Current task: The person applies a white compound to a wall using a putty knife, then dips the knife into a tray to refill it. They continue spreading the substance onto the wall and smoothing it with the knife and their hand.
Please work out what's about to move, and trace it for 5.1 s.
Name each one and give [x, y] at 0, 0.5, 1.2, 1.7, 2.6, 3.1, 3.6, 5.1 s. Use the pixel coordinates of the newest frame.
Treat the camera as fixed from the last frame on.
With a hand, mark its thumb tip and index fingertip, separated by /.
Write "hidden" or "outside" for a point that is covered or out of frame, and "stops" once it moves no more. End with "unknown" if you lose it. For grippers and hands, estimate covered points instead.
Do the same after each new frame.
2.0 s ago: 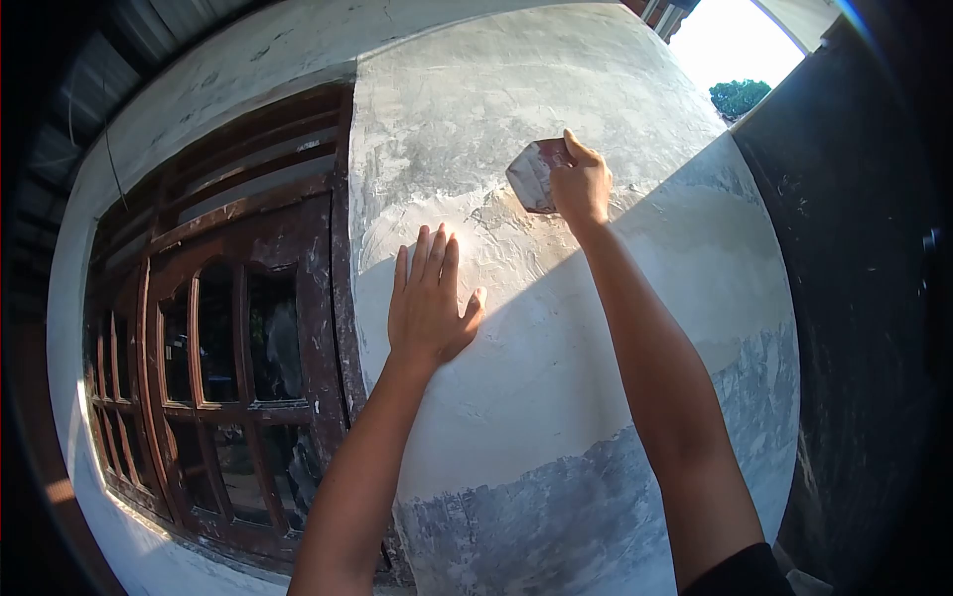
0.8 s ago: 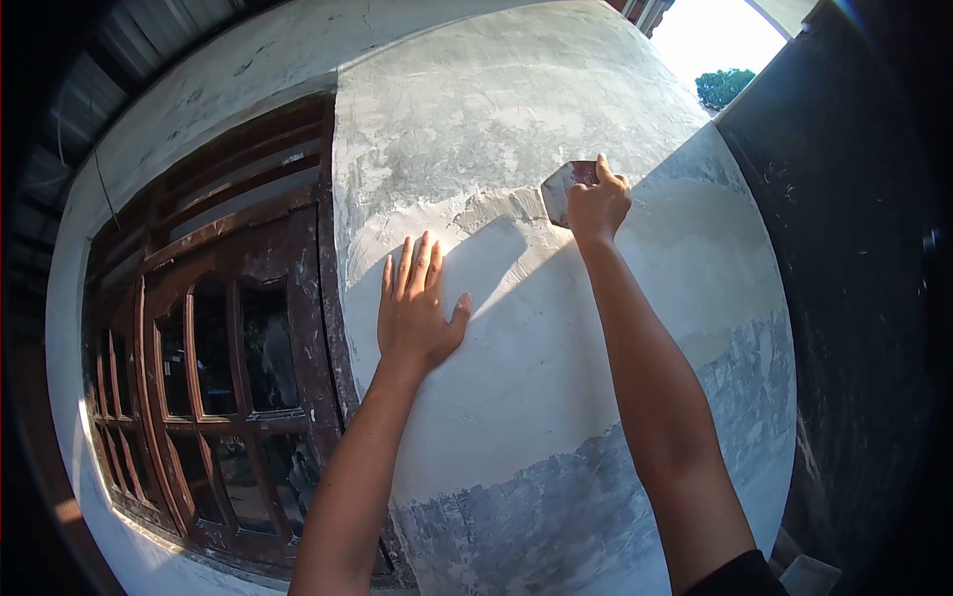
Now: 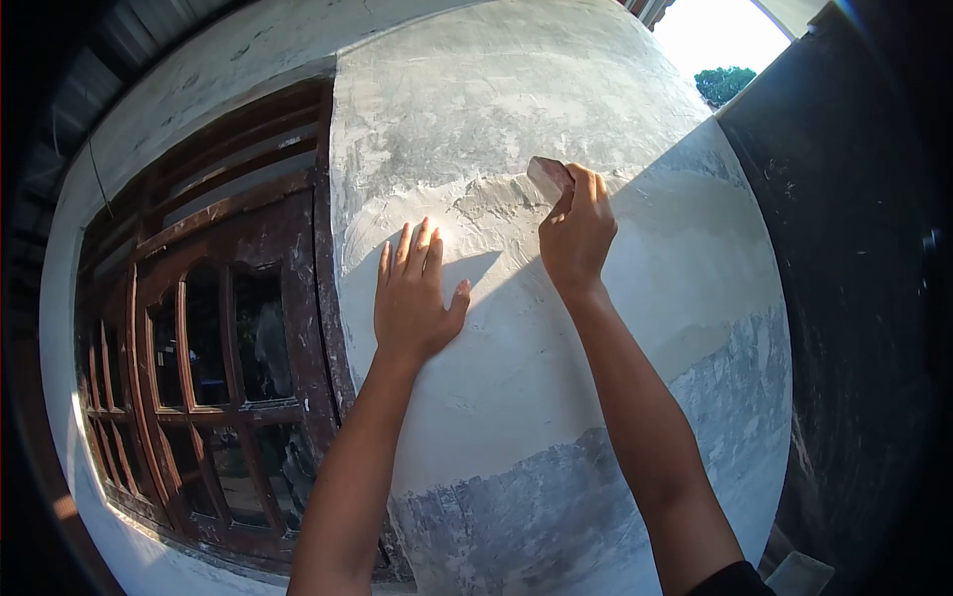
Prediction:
red putty scraper: [552, 182] [512, 243] [509, 242] [508, 238] [503, 223] [491, 230] [561, 252] [858, 427]
left hand: [457, 282]/[433, 231] [458, 284]/[434, 233] [458, 285]/[433, 233] [452, 283]/[427, 228] [440, 283]/[416, 229] [435, 283]/[415, 228] [439, 279]/[429, 237] [823, 438]/[827, 417]
right hand: [572, 198]/[578, 165] [502, 274]/[489, 231] [506, 281]/[485, 243] [504, 275]/[485, 233] [493, 262]/[470, 222] [486, 269]/[463, 233] [579, 264]/[573, 230] [868, 427]/[870, 415]

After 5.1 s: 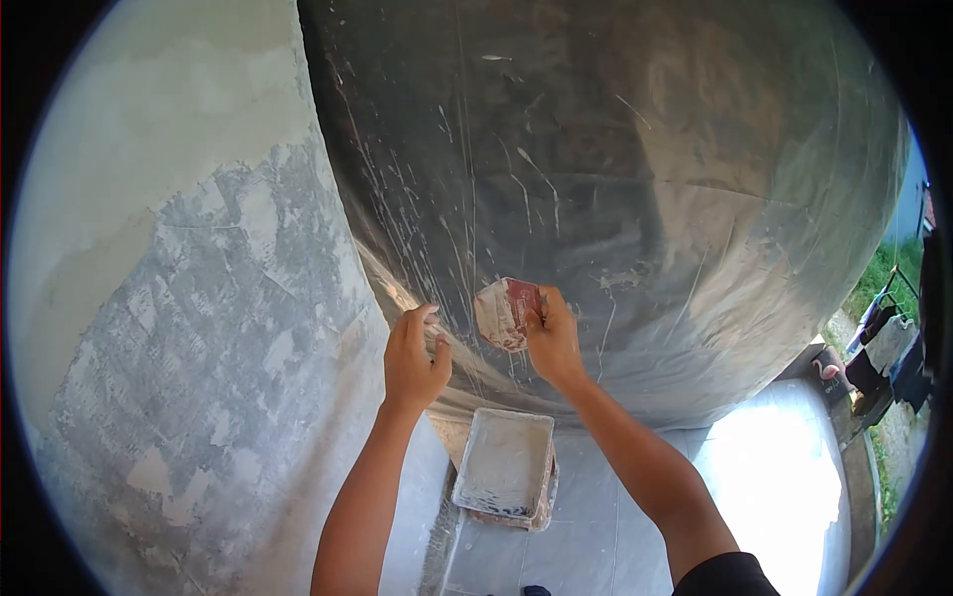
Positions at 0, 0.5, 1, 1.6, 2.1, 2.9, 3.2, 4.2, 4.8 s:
red putty scraper: [508, 313] [507, 415] [508, 477] [509, 464] [516, 469] [516, 481] [522, 482] [490, 487] [500, 426]
left hand: [438, 339]/[434, 308] [465, 431]/[462, 413] [481, 501]/[478, 487] [480, 504]/[481, 514] [481, 500]/[485, 514] [482, 502]/[488, 515] [477, 502]/[483, 511] [458, 501]/[466, 508] [449, 444]/[452, 447]
right hand: [530, 311]/[530, 294] [520, 415]/[520, 399] [518, 475]/[515, 466] [517, 463]/[510, 454] [527, 469]/[517, 458] [524, 483]/[520, 473] [532, 482]/[535, 469] [502, 486]/[506, 481] [512, 429]/[511, 421]

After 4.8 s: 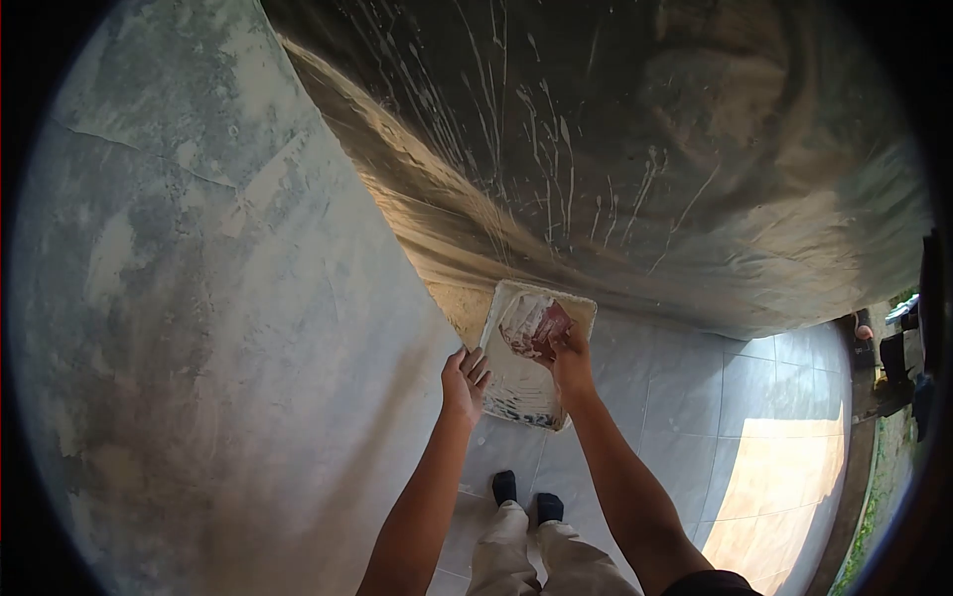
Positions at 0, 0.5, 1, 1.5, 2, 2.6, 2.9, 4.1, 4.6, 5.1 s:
red putty scraper: [535, 326] [508, 193] hidden hidden hidden hidden hidden hidden hidden hidden
left hand: [459, 350]/[464, 348] [336, 222]/[353, 192] unknown
right hand: [552, 333]/[550, 319] [547, 219]/[539, 184] unknown

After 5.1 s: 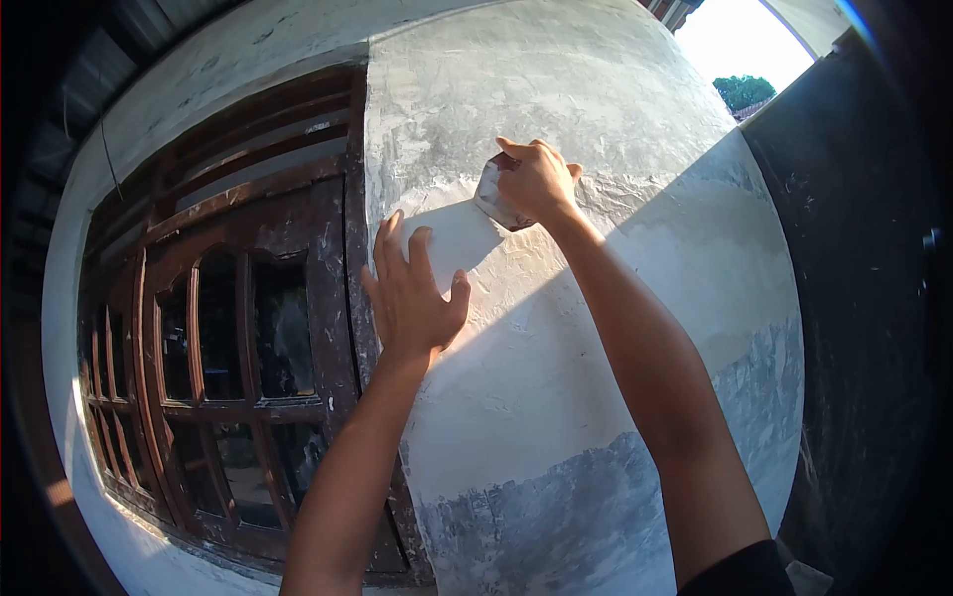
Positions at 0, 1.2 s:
red putty scraper: [505, 192] [534, 206]
right hand: [518, 168]/[514, 134] [549, 186]/[561, 153]

